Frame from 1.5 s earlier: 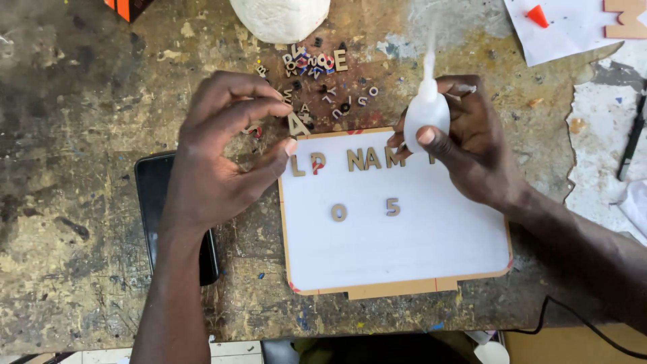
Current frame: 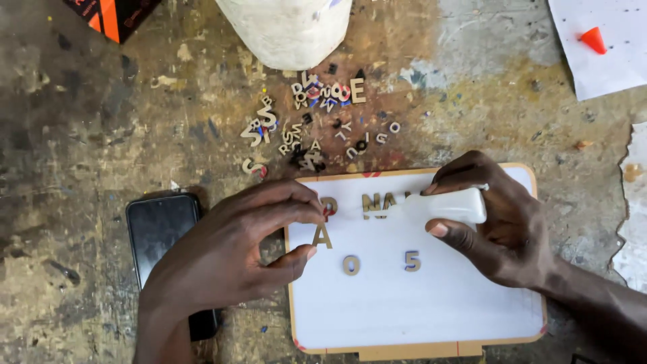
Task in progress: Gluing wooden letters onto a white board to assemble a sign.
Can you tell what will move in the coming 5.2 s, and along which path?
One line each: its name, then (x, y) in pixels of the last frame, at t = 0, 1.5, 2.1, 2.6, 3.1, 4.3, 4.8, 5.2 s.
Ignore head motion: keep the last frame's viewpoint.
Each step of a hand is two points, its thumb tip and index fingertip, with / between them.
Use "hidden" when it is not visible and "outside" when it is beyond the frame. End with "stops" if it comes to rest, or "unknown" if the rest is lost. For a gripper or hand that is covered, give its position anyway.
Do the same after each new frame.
white plastic glue bottle: (447, 207) (448, 204) (453, 201) (459, 205) (453, 207) (482, 116) (493, 114) (489, 112)
wooden letter A: (321, 237) (319, 232) (320, 231) (320, 232) (322, 232) (345, 212) stops
left hand: (314, 251)/(325, 225) (309, 245)/(324, 221) (307, 245)/(324, 217) (309, 247)/(324, 217) (311, 245)/(327, 218) (335, 220)/(341, 205) stops
right hand: (435, 225)/(435, 190) (433, 216)/(436, 183) (440, 210)/(443, 180) (444, 215)/(442, 187) (438, 217)/(437, 186) (464, 135)/(504, 100) (493, 146)/(527, 97) (403, 252)/(389, 223)

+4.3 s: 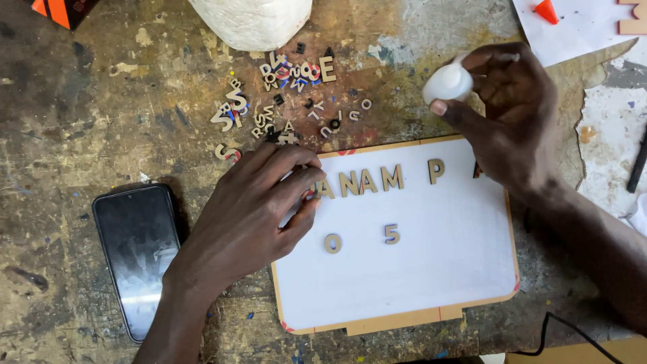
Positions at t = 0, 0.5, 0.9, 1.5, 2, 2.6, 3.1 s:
right hand: (434, 105)/(469, 67) (461, 113)/(488, 60) (384, 222)/(368, 195) (366, 214)/(337, 197) stops

